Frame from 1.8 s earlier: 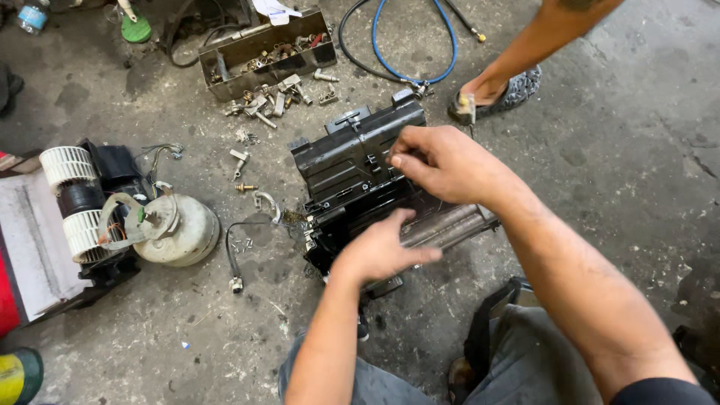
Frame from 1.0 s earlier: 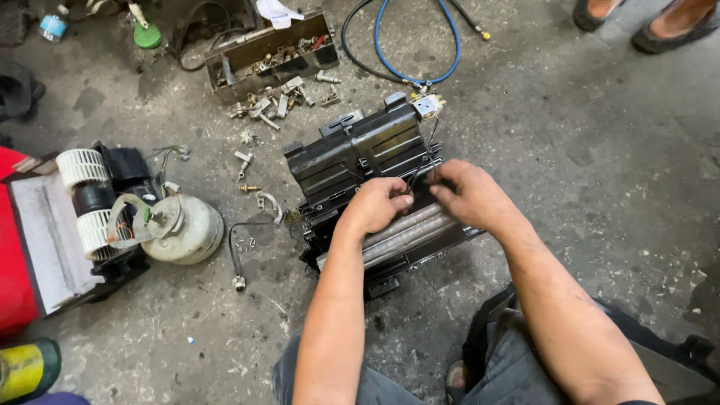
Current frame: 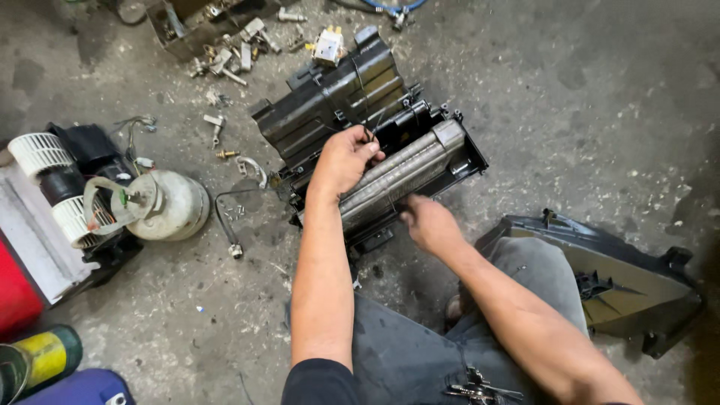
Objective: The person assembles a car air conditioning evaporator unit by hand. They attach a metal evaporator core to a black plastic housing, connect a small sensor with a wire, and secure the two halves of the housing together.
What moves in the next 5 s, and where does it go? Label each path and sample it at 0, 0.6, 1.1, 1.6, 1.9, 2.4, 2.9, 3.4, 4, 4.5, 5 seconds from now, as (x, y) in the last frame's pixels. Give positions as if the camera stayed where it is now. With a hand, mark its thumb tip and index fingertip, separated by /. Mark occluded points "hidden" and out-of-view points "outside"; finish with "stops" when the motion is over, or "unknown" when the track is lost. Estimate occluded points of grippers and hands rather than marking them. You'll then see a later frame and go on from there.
thermostat sensor with wire: (327, 47) (333, 45) (335, 44) (330, 44) (334, 40) (336, 44) (339, 43) (333, 43) (312, 42) (311, 30) (345, 26)
left hand: (376, 144)/(376, 147) (376, 146)/(375, 150) (376, 147)/(374, 147) (374, 143)/(373, 141) (374, 136)/(372, 128) (376, 136)/(365, 123) (376, 138)/(371, 128) (372, 133)/(367, 123) (362, 123)/(356, 116) (358, 119)/(354, 118) (368, 116)/(357, 110)
right hand: (398, 213)/(402, 205) (396, 203)/(400, 199) (396, 189)/(412, 190) (398, 134)/(400, 123) (380, 133)/(381, 114) (374, 104)/(370, 93) (380, 137)/(390, 132) (381, 120)/(372, 91) (391, 97)/(391, 80) (379, 111)/(392, 95) (380, 133)/(388, 113)

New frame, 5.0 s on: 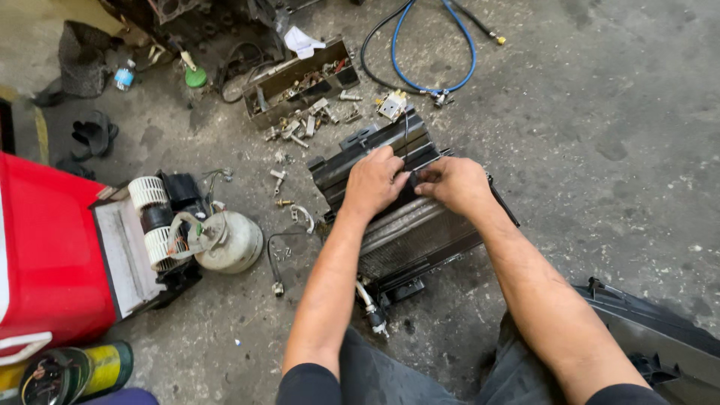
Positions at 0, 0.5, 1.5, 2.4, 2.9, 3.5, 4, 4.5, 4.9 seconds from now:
thermostat sensor with wire: (393, 106) (376, 112) (376, 112) (357, 123) (372, 110) (362, 117) stops
black plastic housing cover: (652, 349) (652, 349) (652, 349) (652, 349) (652, 349) (652, 349) (646, 356) (652, 376) outside
left hand: (406, 176)/(398, 170) (403, 171)/(379, 155) (401, 169)/(388, 159) (408, 202)/(389, 161) (408, 199)/(381, 153) (406, 195)/(378, 152) (391, 205)/(367, 167) (396, 199)/(382, 172) (404, 194)/(391, 159)
right hand: (417, 191)/(425, 174) (432, 160)/(434, 145) (399, 125)/(396, 116) (398, 165)/(401, 155) (411, 188)/(409, 180) (407, 181)/(406, 166) outside outside outside/(718, 266)

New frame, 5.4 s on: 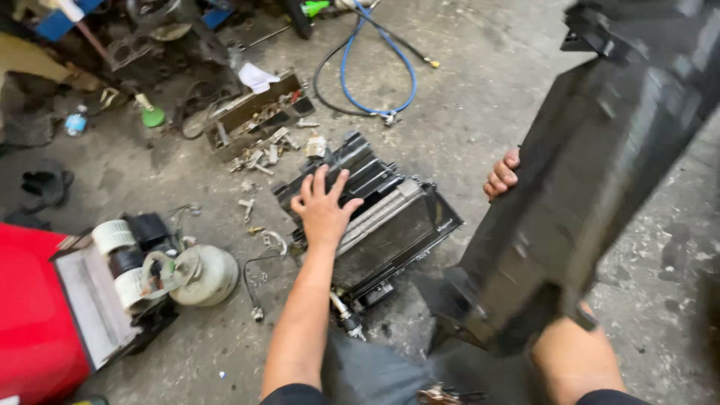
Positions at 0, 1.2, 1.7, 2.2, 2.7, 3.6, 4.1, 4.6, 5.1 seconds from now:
black evaporator housing with metal core: (366, 216) (354, 208) (346, 199) (343, 201) (342, 192) (369, 244) stops
thermostat sensor with wire: (316, 146) (316, 146) (316, 146) (316, 146) (316, 146) (346, 192) (350, 193) stops
black plastic housing cover: (579, 186) (419, 255) (414, 252) (406, 252) (389, 242) (451, 291) (438, 284) stops
left hand: (360, 202)/(344, 172) (353, 190)/(333, 164) (344, 177)/(315, 146) (350, 188)/(308, 156) (350, 187)/(307, 153) (385, 248)/(341, 214) (388, 249)/(346, 216) stops
right hand: (524, 152)/(512, 153) (431, 260)/(424, 256) (429, 266)/(422, 263) (438, 263)/(420, 259) (439, 259)/(419, 249) (438, 273)/(415, 270) stops

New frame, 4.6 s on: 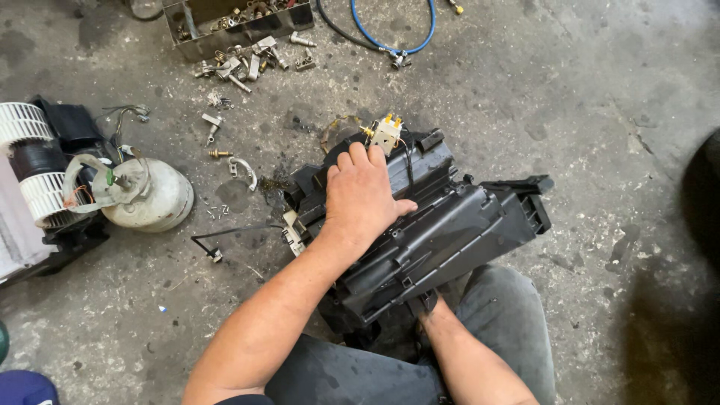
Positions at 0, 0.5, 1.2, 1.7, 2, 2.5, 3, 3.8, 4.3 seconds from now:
black evaporator housing with metal core: (388, 191) (388, 191) (387, 190) (385, 189) (388, 191) (385, 191) (386, 189) (360, 161) (373, 171)
thermostat sensor with wire: (386, 134) (384, 134) (384, 132) (381, 130) (384, 130) (382, 131) (388, 135) (339, 93) (360, 114)
black plastic housing cover: (439, 250) (440, 246) (435, 247) (431, 244) (434, 247) (436, 241) (437, 240) (406, 219) (427, 230)
left hand: (414, 211)/(372, 162) (413, 209)/(371, 161) (413, 209)/(371, 161) (412, 206)/(370, 156) (414, 207)/(372, 159) (410, 205)/(370, 157) (414, 210)/(373, 160) (377, 165)/(333, 115) (399, 185)/(355, 133)
right hand: (431, 233)/(405, 226) (431, 232)/(406, 226) (428, 231)/(403, 226) (424, 230)/(399, 225) (421, 233)/(397, 229) (421, 229)/(397, 224) (452, 241)/(430, 232) (526, 189)/(503, 194) (480, 168)/(457, 182)

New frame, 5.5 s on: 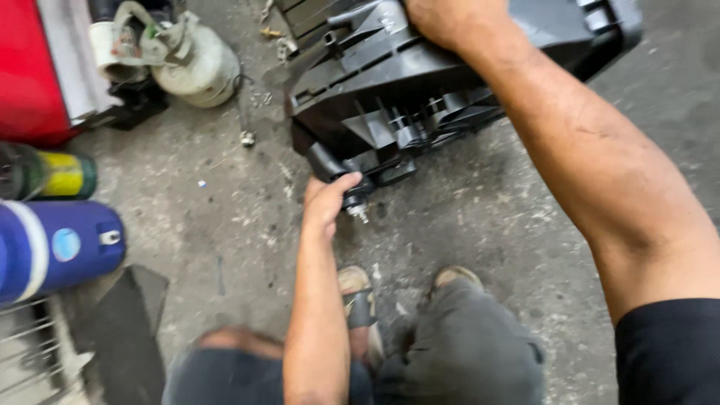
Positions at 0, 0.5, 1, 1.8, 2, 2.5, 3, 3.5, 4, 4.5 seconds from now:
black evaporator housing with metal core: (326, 23) (415, 140) (411, 144) (414, 144) (414, 141) (408, 149) (422, 137) stops
black plastic housing cover: (439, 79) (407, 68) (411, 65) (414, 59) (410, 51) (410, 55) (415, 55) (405, 49) (421, 69) (415, 59)
left hand: (356, 178)/(346, 166) (344, 148)/(333, 152) (360, 181)/(312, 168) (350, 174)/(315, 172) (347, 170)/(310, 168) (350, 170)/(309, 166) (351, 172)/(309, 166) (351, 166)/(305, 157) (362, 180)/(321, 171) (357, 179)/(316, 171)

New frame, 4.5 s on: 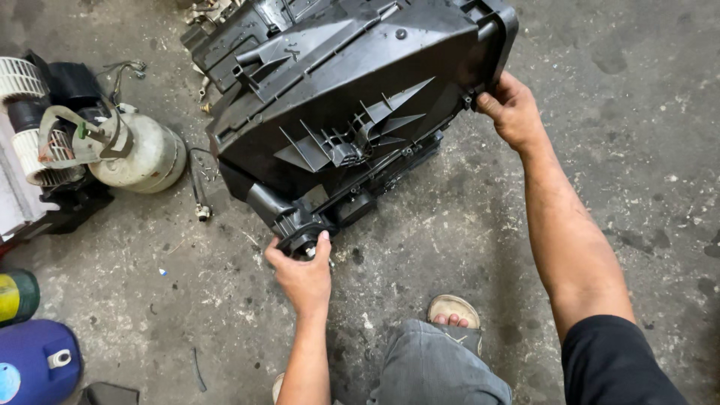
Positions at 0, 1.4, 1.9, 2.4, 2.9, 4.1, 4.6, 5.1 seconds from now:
black evaporator housing with metal core: (377, 183) (253, 56) (258, 75) (258, 59) (288, 82) (375, 168) (398, 175) (401, 177)
thermostat sensor with wire: hidden hidden hidden hidden outside (420, 153) (507, 147) (493, 252)
black plastic housing cover: (354, 113) (361, 108) (364, 109) (355, 111) (376, 159) (446, 257) (451, 270) (446, 273)
left hand: (324, 234)/(280, 235) (329, 232)/(280, 233) (289, 234)/(285, 223) (238, 129)/(222, 113) (288, 207)/(246, 180) (378, 326)/(309, 254) (376, 321)/(316, 261) (375, 326)/(317, 275)
right hand: (471, 90)/(470, 67) (291, 25)/(302, 34) unknown

